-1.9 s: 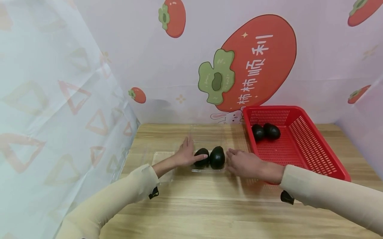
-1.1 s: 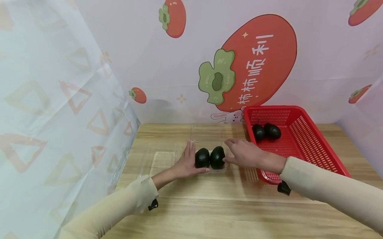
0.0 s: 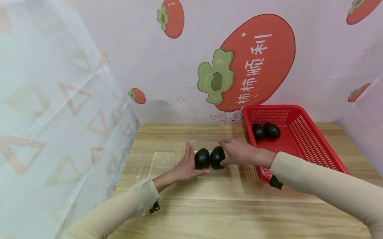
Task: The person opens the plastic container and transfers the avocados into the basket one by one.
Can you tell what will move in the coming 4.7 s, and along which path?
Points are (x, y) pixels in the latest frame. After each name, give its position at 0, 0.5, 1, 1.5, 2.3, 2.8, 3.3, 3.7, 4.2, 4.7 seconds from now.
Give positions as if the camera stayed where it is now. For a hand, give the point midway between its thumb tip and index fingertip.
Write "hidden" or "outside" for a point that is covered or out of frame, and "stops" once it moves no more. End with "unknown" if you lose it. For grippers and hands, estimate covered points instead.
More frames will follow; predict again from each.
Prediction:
right hand: (220, 154) (218, 155) (216, 157) (216, 160) (213, 160) (212, 161) (212, 161) (212, 161) (212, 159) (213, 156)

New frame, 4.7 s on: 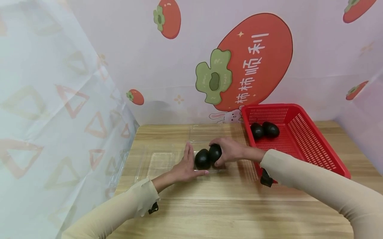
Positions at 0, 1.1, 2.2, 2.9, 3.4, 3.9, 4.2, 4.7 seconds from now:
dark green avocado: (215, 153) (217, 147) (231, 134) (243, 127) (251, 122) (259, 120) (263, 118) (271, 116)
right hand: (212, 156) (213, 150) (227, 137) (239, 129) (247, 124) (255, 120) (260, 118) (267, 117)

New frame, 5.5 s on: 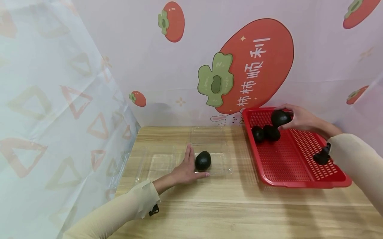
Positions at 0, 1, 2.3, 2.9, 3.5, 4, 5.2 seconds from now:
dark green avocado: (281, 118) (290, 122) (287, 128) (286, 130) (285, 131) (287, 133) (288, 136)
right hand: (277, 120) (287, 124) (286, 131) (285, 132) (284, 133) (285, 129) (279, 119)

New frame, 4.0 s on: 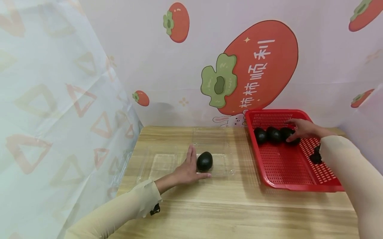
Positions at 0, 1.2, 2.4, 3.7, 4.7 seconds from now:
right hand: (288, 131) (282, 121) (253, 125) (231, 139) (216, 150)

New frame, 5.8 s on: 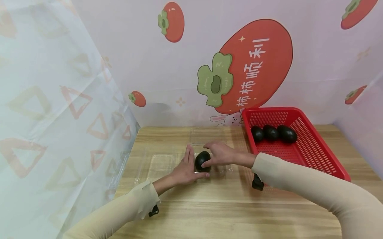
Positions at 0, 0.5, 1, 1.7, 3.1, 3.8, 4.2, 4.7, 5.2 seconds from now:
dark green avocado: (203, 161) (203, 161) (202, 161) (206, 161) (205, 161) (205, 161) (206, 160) (208, 158) (213, 155)

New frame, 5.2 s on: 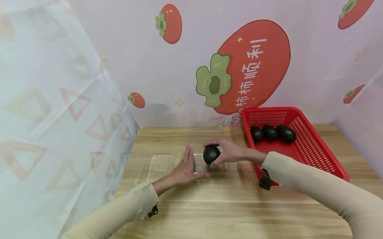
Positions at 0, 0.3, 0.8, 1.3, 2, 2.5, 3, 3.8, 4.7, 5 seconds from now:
dark green avocado: (212, 155) (216, 154) (225, 151) (235, 147) (251, 140) (261, 137) (267, 139) (267, 145) (267, 151) (267, 152)
right hand: (206, 158) (211, 156) (220, 154) (231, 149) (248, 142) (258, 140) (264, 141) (264, 148) (265, 155) (265, 155)

